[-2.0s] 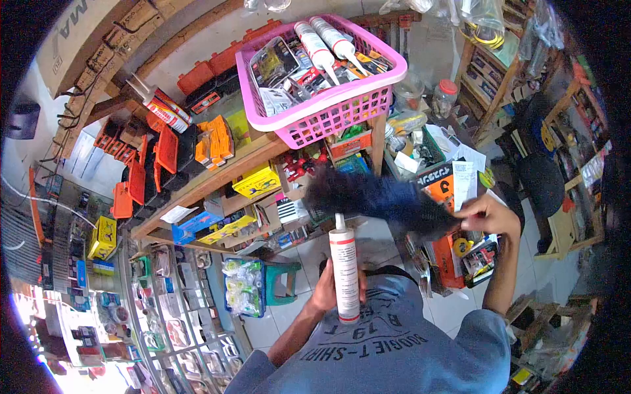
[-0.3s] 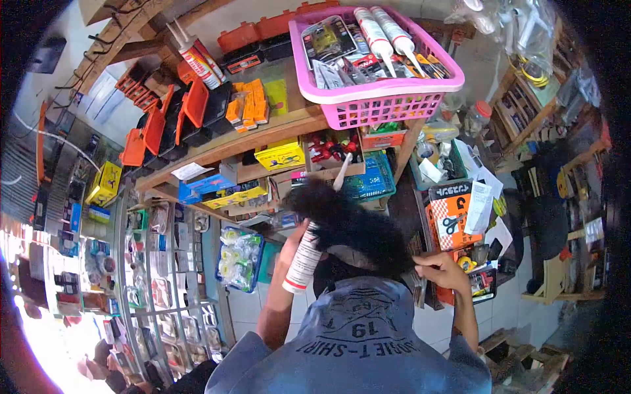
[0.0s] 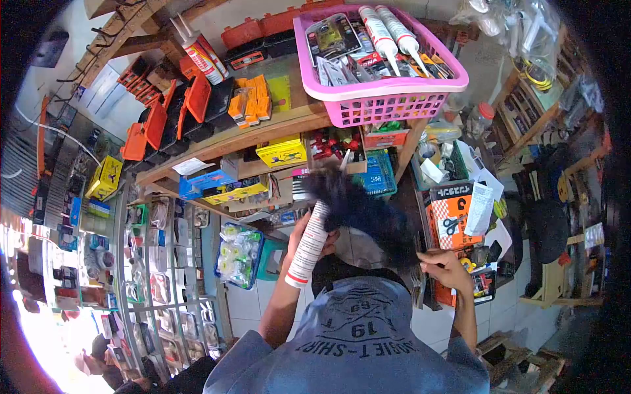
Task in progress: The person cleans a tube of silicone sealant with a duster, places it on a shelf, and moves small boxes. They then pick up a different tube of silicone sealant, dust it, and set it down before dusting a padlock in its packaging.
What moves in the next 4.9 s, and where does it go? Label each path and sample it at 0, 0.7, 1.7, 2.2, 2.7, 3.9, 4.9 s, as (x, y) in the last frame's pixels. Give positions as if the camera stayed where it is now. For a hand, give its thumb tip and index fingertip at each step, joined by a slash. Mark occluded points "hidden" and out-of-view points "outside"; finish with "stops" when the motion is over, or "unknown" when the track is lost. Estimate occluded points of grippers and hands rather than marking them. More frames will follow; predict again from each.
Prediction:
black feather duster: (363, 215) (346, 272) (357, 265) (374, 224) (367, 251) (387, 236) (381, 282)
white silicone sealant tube: (311, 241) (317, 226) (322, 244) (321, 254) (328, 249) (340, 267) (345, 255)
left hand: (307, 214)/(328, 216) (306, 212)/(334, 206) (306, 218)/(333, 220) (316, 218)/(342, 215) (314, 217)/(340, 213) (344, 237)/(352, 230) (335, 218)/(358, 220)
right hand: (423, 269)/(417, 257) (418, 284)/(408, 274) (429, 280)/(419, 270) (440, 268)/(432, 257) (436, 273)/(428, 262) (453, 274)/(444, 265) (454, 268)/(445, 261)

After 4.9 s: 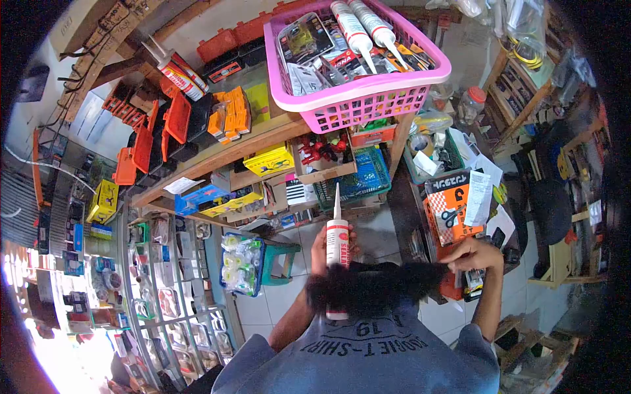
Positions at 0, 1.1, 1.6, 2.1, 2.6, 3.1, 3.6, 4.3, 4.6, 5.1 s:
black feather duster: (377, 286) (379, 282) (386, 235) (387, 267) (388, 271) (396, 226) (381, 267) (346, 256) (343, 251) (331, 257)
white silicone sealant tube: (337, 262) (343, 269) (345, 276) (353, 271) (356, 271) (356, 274) (283, 239) (223, 238) (227, 233) (223, 228)
left hand: (324, 226)/(348, 226) (325, 227)/(352, 237) (322, 230)/(351, 228) (343, 236)/(360, 232) (337, 231)/(363, 230) (340, 238)/(365, 233) (254, 226)/(274, 218) (180, 246)/(197, 224) (183, 235)/(200, 216) (177, 227)/(191, 206)
right hand: (452, 267)/(442, 261) (455, 274)/(447, 271) (459, 262)/(451, 254) (460, 272)/(454, 265) (464, 273)/(457, 265) (464, 270)/(458, 263) (454, 280)/(447, 272) (419, 280)/(414, 271) (414, 276)/(409, 264) (398, 285)/(390, 280)

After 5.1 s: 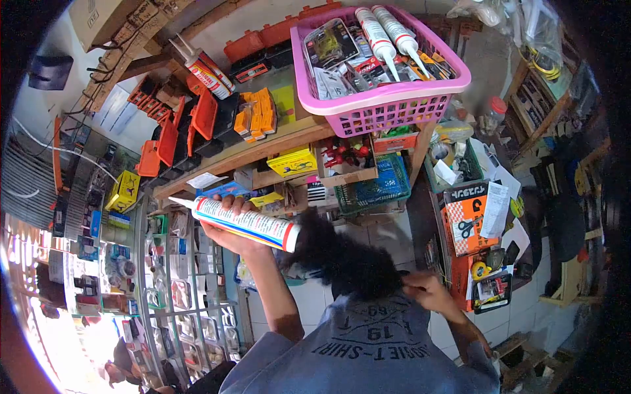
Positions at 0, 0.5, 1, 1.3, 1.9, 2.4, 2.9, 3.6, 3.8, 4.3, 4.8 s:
black feather duster: (347, 259) (369, 237) (356, 247) (352, 258) (352, 251) (355, 265) (353, 254) (468, 178) (468, 174) (472, 176) (470, 170)
white silicone sealant tube: (245, 223) (237, 219) (249, 215) (253, 217) (255, 219) (258, 222) (257, 221) (270, 234) (276, 239) (288, 238) (305, 211)
left hand: (199, 218)/(215, 199) (196, 219)/(213, 204) (210, 214)/(226, 198) (211, 216)/(230, 199) (214, 218)/(234, 200) (221, 215)/(243, 201) (217, 223)/(238, 203) (228, 232)/(244, 218) (231, 238)/(249, 220) (243, 230)/(270, 212) (298, 204)/(290, 187)
right hand: (411, 291)/(403, 285) (438, 271)/(431, 259) (430, 275)/(422, 265) (419, 286)/(411, 274) (417, 284)/(411, 274) (423, 288)/(413, 278) (425, 282)/(414, 269) (467, 219)/(472, 215) (462, 214)/(474, 205) (447, 219)/(467, 208) (321, 235)/(319, 200)

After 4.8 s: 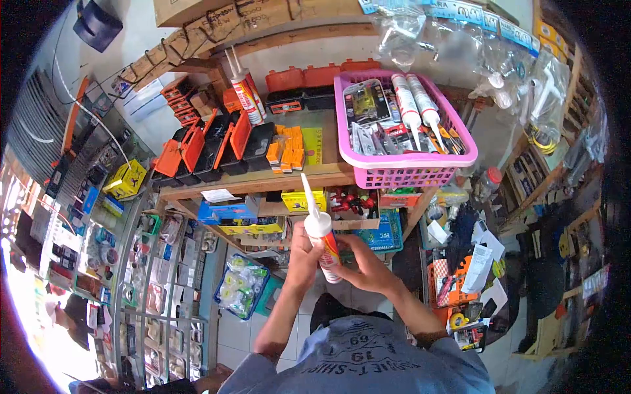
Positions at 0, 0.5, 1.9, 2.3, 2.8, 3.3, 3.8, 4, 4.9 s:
white silicone sealant tube: (323, 244) (274, 171) (240, 106) stops
bunch of small orange boxes: (286, 149) (286, 149) (286, 149) (286, 149) (286, 149) (286, 149) (286, 149) (297, 156) (302, 157)
left hand: (322, 237)/(314, 221) (267, 205)/(242, 165) (259, 184)/(256, 171) (259, 182)/(254, 175) (262, 180)/(256, 171) (254, 170)/(253, 164) (253, 173)/(250, 169) (254, 175)/(252, 170) (256, 177)/(252, 172)
right hand: (334, 267)/(338, 237) (279, 194)/(275, 158) (240, 112)/(245, 97) (238, 111)/(249, 96) (242, 103)/(251, 90) (274, 141)/(280, 129) (266, 126)/(270, 119) (267, 125)/(268, 117) (281, 131)/(283, 130)

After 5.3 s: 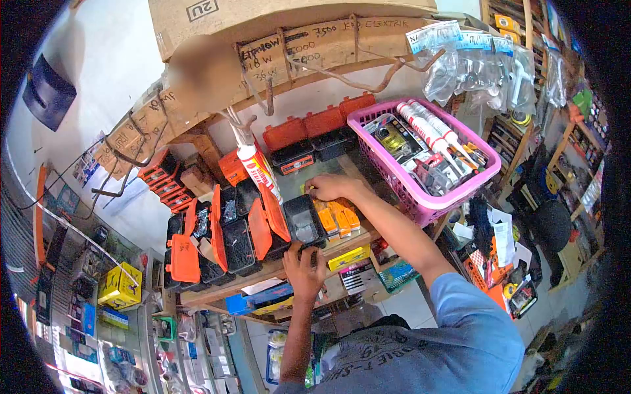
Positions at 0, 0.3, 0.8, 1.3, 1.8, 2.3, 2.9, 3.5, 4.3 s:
white silicone sealant tube: (422, 127) (422, 127) (422, 127) (422, 127) (423, 128) (423, 119) (395, 321) (444, 312) (476, 312)
left hand: (319, 254)/(313, 250) (320, 254)/(315, 250) (320, 252)/(315, 250) (319, 254)/(314, 251) (321, 259)/(306, 249) (318, 272)/(307, 266) (351, 288)/(396, 307) (442, 323)/(444, 313) (475, 320)/(473, 312)
right hand: (311, 193)/(310, 190) (311, 192)/(312, 192) (311, 193)/(312, 191) (341, 200)/(331, 177) (440, 155)/(452, 155) (451, 133)/(449, 146) (457, 286)/(453, 296) (526, 222)/(520, 228) (483, 256)/(493, 246)

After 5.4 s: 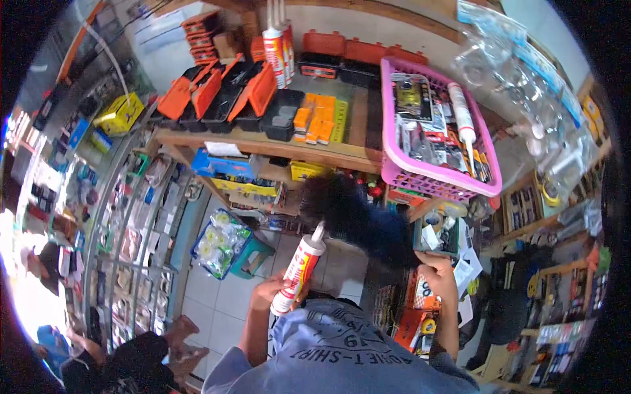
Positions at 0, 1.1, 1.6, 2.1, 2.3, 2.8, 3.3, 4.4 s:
black feather duster: (360, 222) (357, 254) (359, 251) (372, 236) (379, 235) (368, 251) (362, 255) (358, 232)
white silicone sealant tube: (298, 275) (282, 283) (285, 278) (309, 268) (314, 272) (312, 283) (293, 289) (288, 289)
left hand: (286, 283)/(308, 279) (276, 282)/(300, 279) (279, 277)/(302, 276) (303, 258)/(313, 259) (313, 270)/(316, 260) (322, 300)/(318, 261) (291, 277)/(306, 255) (285, 256)/(311, 270)
right hand: (418, 271)/(412, 253) (428, 268)/(417, 255) (428, 271)/(419, 256) (437, 268)/(429, 252) (443, 267)/(435, 251) (442, 266)/(431, 251) (436, 265)/(422, 252) (429, 268)/(416, 254)

